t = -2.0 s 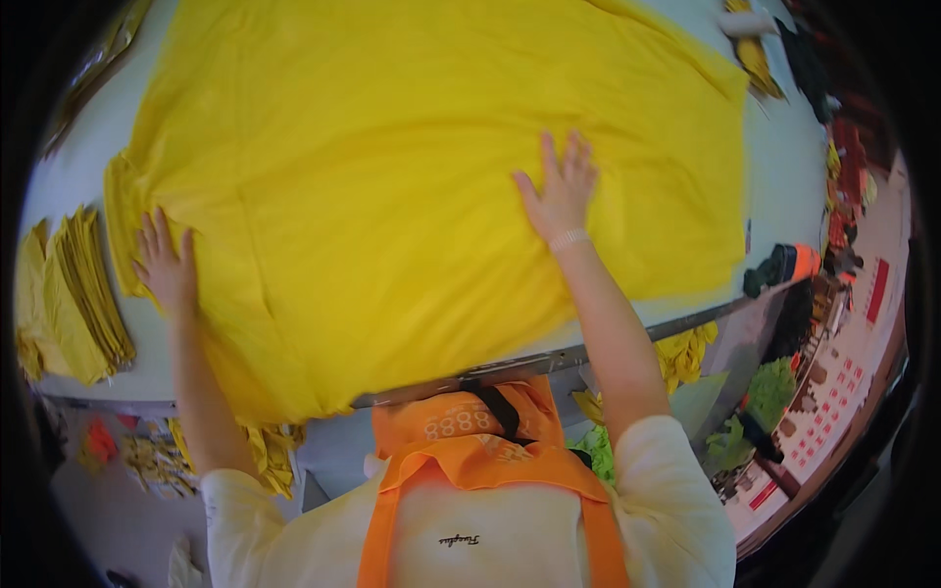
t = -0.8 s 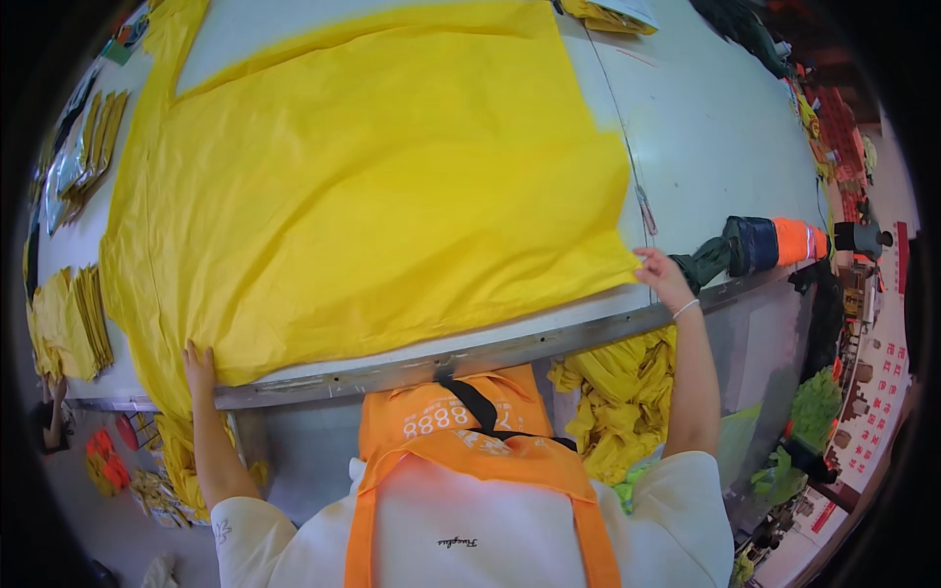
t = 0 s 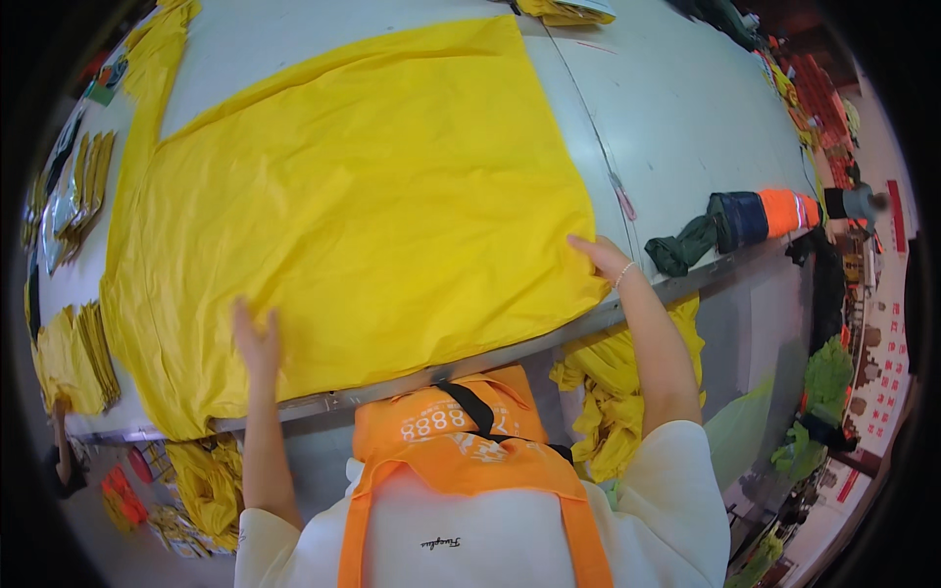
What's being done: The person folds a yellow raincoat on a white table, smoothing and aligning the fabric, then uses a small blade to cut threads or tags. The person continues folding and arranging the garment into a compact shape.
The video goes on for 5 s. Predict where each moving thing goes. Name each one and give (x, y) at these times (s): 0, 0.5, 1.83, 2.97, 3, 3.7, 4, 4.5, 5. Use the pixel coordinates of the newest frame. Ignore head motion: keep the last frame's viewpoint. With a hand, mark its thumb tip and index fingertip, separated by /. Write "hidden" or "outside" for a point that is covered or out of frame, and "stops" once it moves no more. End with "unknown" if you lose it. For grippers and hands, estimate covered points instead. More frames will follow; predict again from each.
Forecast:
yellow raincoat: (360, 220) (372, 195) (407, 185) (306, 244) (308, 244) (346, 237) (329, 236) (195, 277) (223, 263)
left hand: (273, 317)/(245, 300) (514, 204)/(508, 190) (372, 187)/(340, 166) (204, 337)/(185, 334) (191, 360)/(173, 361) (176, 416)/(189, 412) (184, 422)/(197, 424) (85, 392)/(95, 375) (152, 382)/(146, 383)
right hand: (570, 237)/(566, 241) (557, 191)/(527, 225) (521, 144)/(527, 125) (522, 293)/(529, 258) (556, 285)/(569, 257) (560, 309)/(562, 316) (528, 317)/(533, 321) (597, 173)/(589, 174) (420, 240)/(415, 210)

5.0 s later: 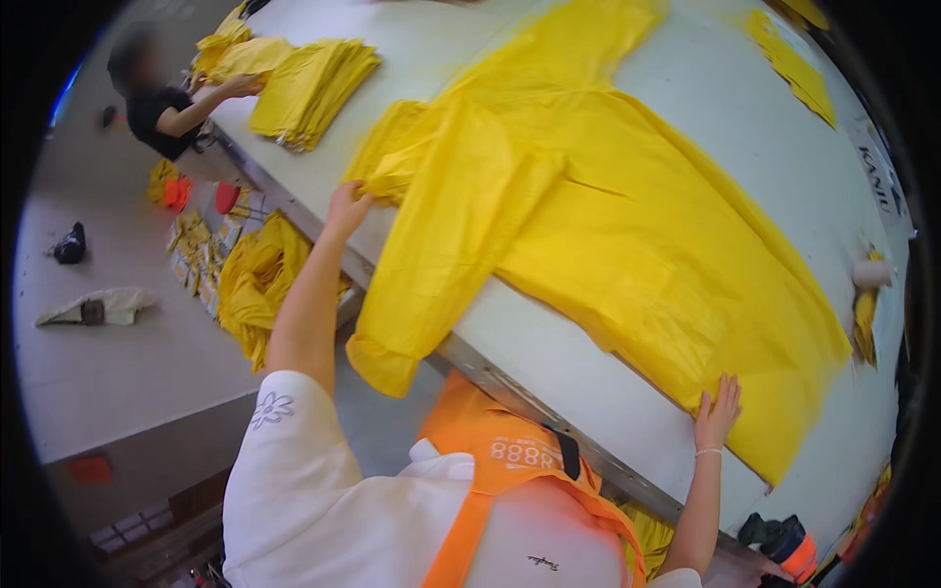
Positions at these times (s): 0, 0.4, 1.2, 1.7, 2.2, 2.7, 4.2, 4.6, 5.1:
yellow raincoat: (603, 235) (560, 216) (564, 200) (693, 276) (728, 314) (668, 255) (513, 149) stops
small metal thread snips: (786, 469) (786, 469) (786, 469) (786, 469) (786, 469) (817, 424) (428, 120) (413, 115) (414, 114)
left hand: (373, 193)/(361, 183) (380, 194)/(376, 194) (357, 165)/(363, 154) (338, 170)/(331, 153) (498, 249)/(505, 214) (505, 260)/(504, 225) (418, 126)/(419, 120) (416, 118)/(415, 116) (418, 118)/(417, 117)
right hand: (711, 395)/(728, 376) (456, 368)/(463, 365) (559, 273)/(593, 249) (607, 281)/(631, 267) (772, 480)/(778, 478) (815, 420)/(807, 423) (436, 134)/(447, 134) (421, 133)/(431, 132) (422, 130)/(431, 133)

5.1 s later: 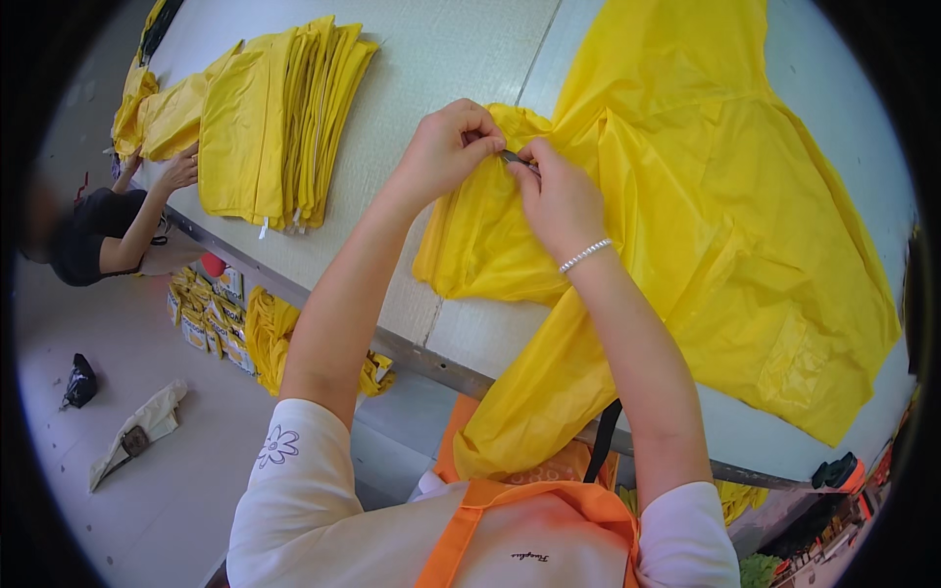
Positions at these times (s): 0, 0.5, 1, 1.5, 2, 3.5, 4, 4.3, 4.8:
yellow raincoat: (698, 235) (718, 246) (790, 312) (778, 286) (805, 338) (779, 306) (755, 266) (751, 264) (763, 276)
small metal thread snips: (516, 159) (595, 217) (789, 419) (832, 438) (833, 448) stops
left hand: (495, 142)/(492, 141) (376, 256)/(358, 268) (444, 307)/(447, 303) (518, 332)/(491, 313) (661, 396)/(640, 382) (638, 307)/(682, 260) unknown
right hand: (515, 169)/(529, 170) (584, 235)/(600, 210) (780, 416)/(792, 412) (827, 440)/(831, 439) (710, 467)/(712, 438) (836, 392)/(827, 388) (812, 362)/(828, 339) (860, 299)/(870, 278) (875, 313)/(876, 297)

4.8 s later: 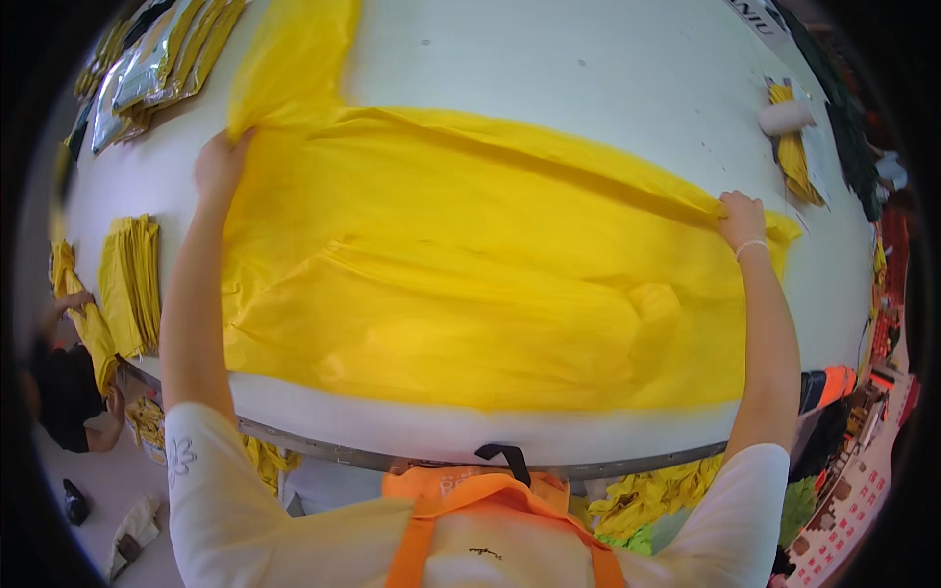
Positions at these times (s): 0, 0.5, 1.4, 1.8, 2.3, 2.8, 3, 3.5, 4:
yellow raincoat: (478, 265) (492, 322) (405, 338) (338, 340) (279, 375) (427, 356) (423, 391) (507, 348) (572, 354)
left hand: (250, 133)/(232, 140) (253, 344)/(241, 329) (290, 395)/(267, 368) (292, 399)/(277, 377) (249, 396)/(234, 384) (212, 289)/(206, 269) (206, 287)/(206, 270) (368, 325)/(321, 284) (400, 336)/(364, 283)
right hand: (728, 218)/(721, 198) (686, 385)/(688, 354) (269, 193)/(279, 184) (211, 131)/(225, 112) unknown

